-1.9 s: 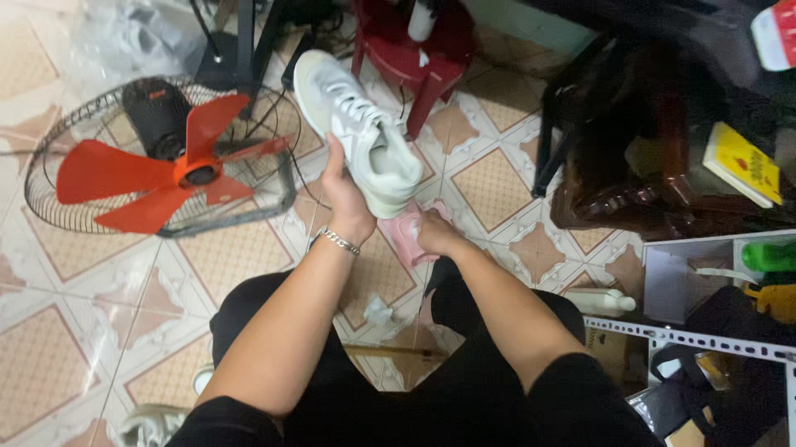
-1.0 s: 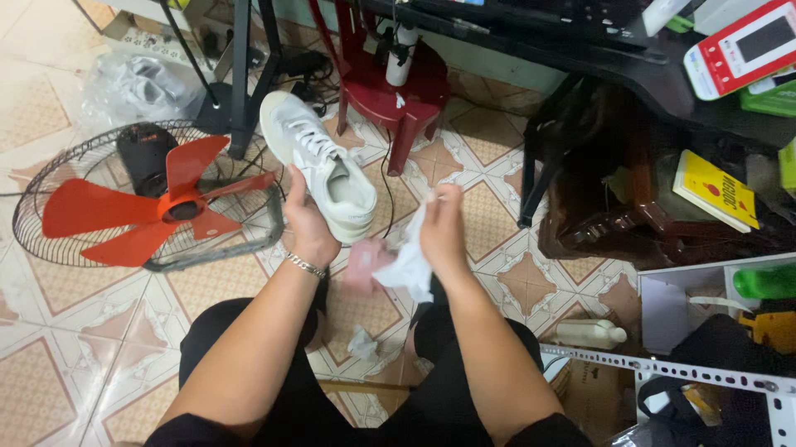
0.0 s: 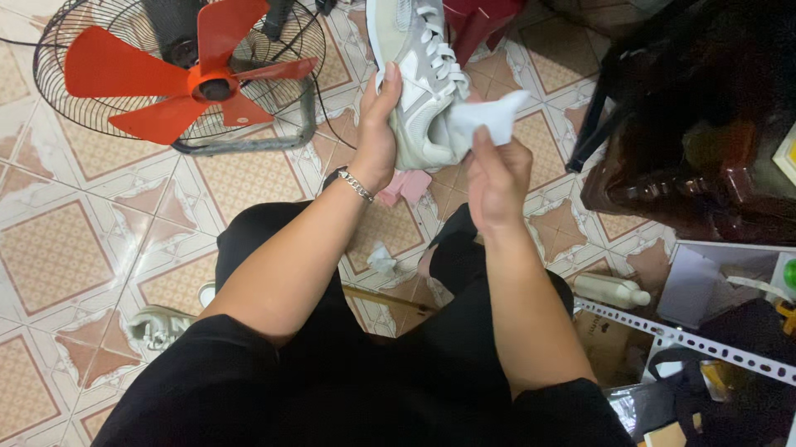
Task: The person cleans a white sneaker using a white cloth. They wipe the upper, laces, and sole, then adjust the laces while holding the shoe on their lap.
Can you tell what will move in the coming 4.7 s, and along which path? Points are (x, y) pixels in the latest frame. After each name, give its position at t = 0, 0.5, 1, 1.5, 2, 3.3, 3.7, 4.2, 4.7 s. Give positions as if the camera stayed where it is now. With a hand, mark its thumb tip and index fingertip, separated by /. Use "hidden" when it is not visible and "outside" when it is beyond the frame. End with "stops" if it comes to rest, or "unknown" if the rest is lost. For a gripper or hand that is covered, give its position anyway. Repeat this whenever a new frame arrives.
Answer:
white and grey sneaker: (420, 77) (450, 79) (439, 81) (437, 80) (437, 81) (434, 86) stops
white wet wipe: (485, 120) (468, 146) (455, 150) (453, 142) (452, 145) (449, 146) (451, 145) (444, 144) (442, 143)
left hand: (391, 67)/(413, 55) (432, 84)/(432, 84) (419, 75)/(428, 71) (420, 75)/(433, 79) (419, 73)/(431, 79) (417, 72)/(433, 72) (415, 76)/(427, 75) (415, 73)/(429, 75) (416, 70)/(426, 80)
right hand: (478, 127)/(492, 97) (463, 141)/(459, 133) (474, 143)/(464, 135) (469, 136)/(460, 133) (464, 144)/(458, 129) (457, 138)/(454, 126) (459, 141)/(456, 120) (459, 135)/(455, 126) (464, 134)/(454, 131)

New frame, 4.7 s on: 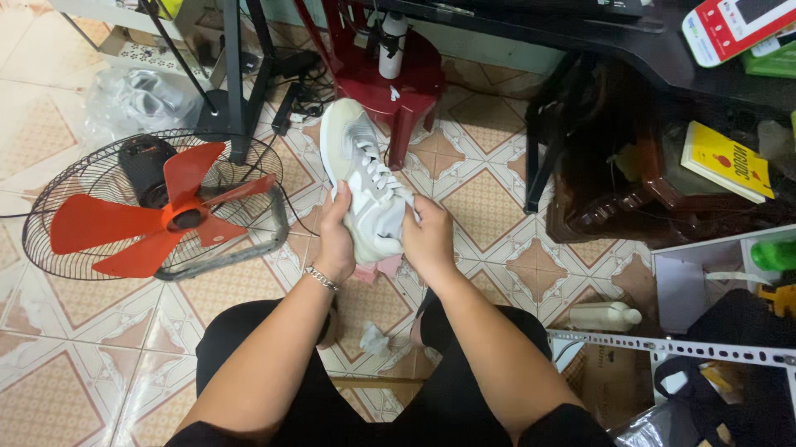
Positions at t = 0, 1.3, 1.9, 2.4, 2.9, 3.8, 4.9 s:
white and grey sneaker: (362, 181) (371, 182) (362, 180) (360, 177) (359, 177) (365, 182) (319, 184)
white wet wipe: (392, 221) (400, 249) (403, 252) (398, 249) (400, 249) (399, 251) (441, 177)
left hand: (346, 171)/(360, 176) (356, 207)/(345, 173) (346, 198)/(348, 170) (332, 188)/(341, 172) (334, 190)/(342, 173) (333, 187)/(348, 180) (291, 176)/(347, 142)
right hand: (408, 209)/(400, 209) (389, 228)/(392, 235) (395, 224)/(402, 234) (394, 224)/(381, 221) (395, 227)/(388, 225) (393, 235)/(392, 230) (461, 181)/(447, 163)

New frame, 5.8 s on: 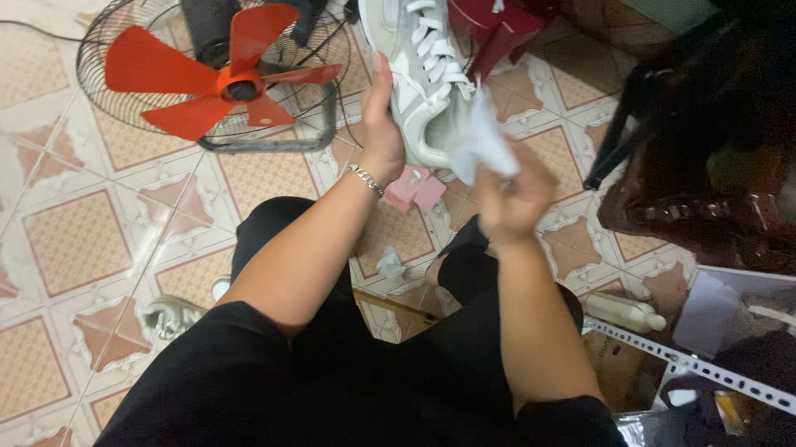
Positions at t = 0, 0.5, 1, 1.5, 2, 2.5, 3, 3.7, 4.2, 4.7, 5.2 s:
white and grey sneaker: (419, 75) (450, 84) (443, 82) (440, 82) (443, 85) (448, 80) (448, 86) (459, 88) (461, 92) (454, 93) (449, 81)
white wet wipe: (479, 139) (450, 168) (436, 169) (438, 169) (436, 164) (436, 159) (436, 160) (440, 165) stops
left hand: (372, 58)/(406, 35) (429, 85)/(426, 108) (422, 84)/(428, 109) (421, 82)/(434, 98) (429, 79)/(438, 92) (424, 74)/(457, 93) (424, 80)/(451, 96) (438, 89)/(460, 109) (441, 94)/(465, 110) (432, 103)/(461, 122) (427, 86)/(453, 98)
right hand: (494, 154)/(489, 155) (430, 172)/(442, 176) (421, 175)/(435, 170) (425, 175)/(444, 184) (423, 169)/(444, 182) (418, 156)/(452, 173) (416, 159)/(449, 177) (423, 157)/(452, 182) (426, 158)/(451, 182) (425, 160)/(452, 182) (416, 159)/(450, 171)

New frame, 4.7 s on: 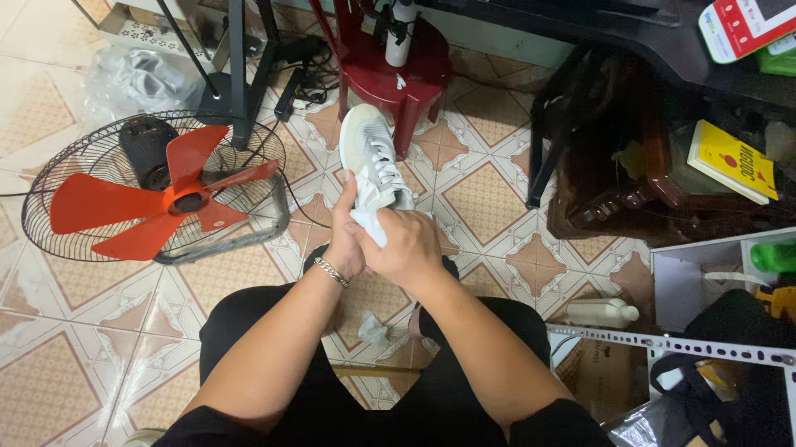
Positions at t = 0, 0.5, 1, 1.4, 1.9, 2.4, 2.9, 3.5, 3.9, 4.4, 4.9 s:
left hand: (354, 174)/(386, 182) (345, 162)/(374, 165) (347, 160)/(376, 163) (355, 167)/(386, 176) (351, 169)/(382, 174) stops

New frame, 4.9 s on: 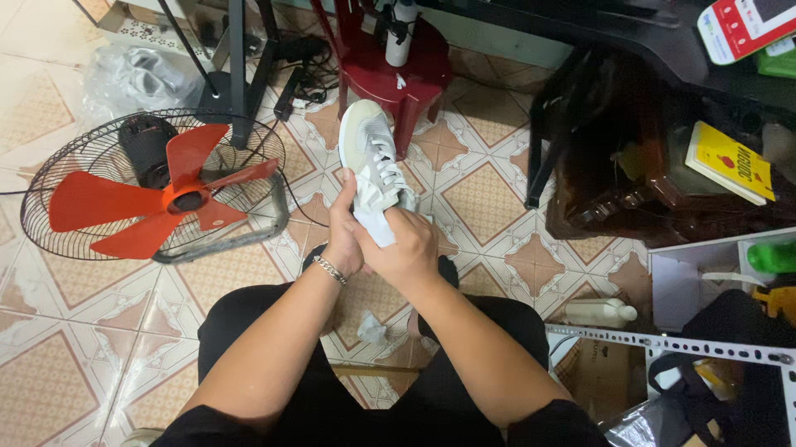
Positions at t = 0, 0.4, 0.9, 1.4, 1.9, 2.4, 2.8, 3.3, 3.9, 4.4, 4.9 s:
white and grey sneaker: (373, 158) (376, 159) (375, 158) (376, 159) (374, 156) (367, 150) (330, 178) (334, 190) (360, 163) (377, 168) (376, 165)
white wet wipe: (376, 225) (372, 228) (378, 225) (371, 228) (378, 223) (390, 228) (474, 182) (452, 180) (369, 212) (376, 234) (377, 231)
left hand: (352, 172)/(383, 178) (353, 165)/(386, 171) (354, 173)/(385, 175) (354, 167)/(387, 172) (354, 172)/(385, 177) (344, 171)/(364, 176) (291, 162)/(349, 147) (348, 161)/(386, 178) (309, 146)/(323, 177) (357, 162)/(362, 178) (358, 157)/(363, 180)
right hand: (362, 218)/(386, 237) (359, 221)/(387, 240) (367, 219)/(388, 239) (358, 224)/(387, 241) (370, 217)/(387, 234) (362, 231)/(386, 239) (511, 167)/(484, 153) (472, 171)/(454, 151) (372, 224)/(369, 211) (354, 244)/(376, 239) (357, 237)/(384, 241)

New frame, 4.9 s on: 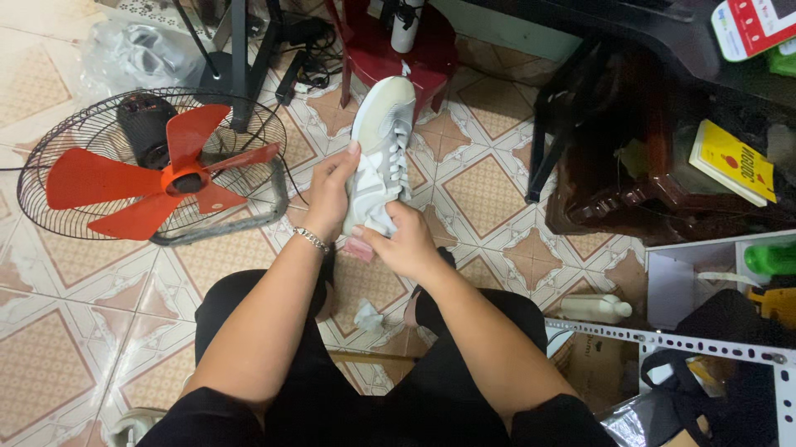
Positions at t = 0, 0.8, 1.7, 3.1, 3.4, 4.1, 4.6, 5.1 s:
white and grey sneaker: (379, 154) (376, 163) (377, 160) (377, 168) (380, 162) (373, 160) (337, 142) (324, 151)
white wet wipe: (378, 221) (373, 232) (377, 224) (370, 235) (375, 229) (376, 226) (445, 174) (459, 170)
left hand: (361, 145)/(366, 169) (355, 158)/(361, 184) (355, 148)/(362, 169) (358, 159)/(365, 180) (356, 150)/(362, 172) (352, 154)/(358, 175) (301, 143)/(330, 127) (359, 166)/(325, 140)
right hand: (358, 226)/(385, 230) (357, 239)/(382, 245) (354, 232)/(382, 235) (350, 241)/(380, 248) (353, 230)/(378, 236) (356, 231)/(380, 237) (405, 194)/(444, 160) (487, 163)/(468, 139)

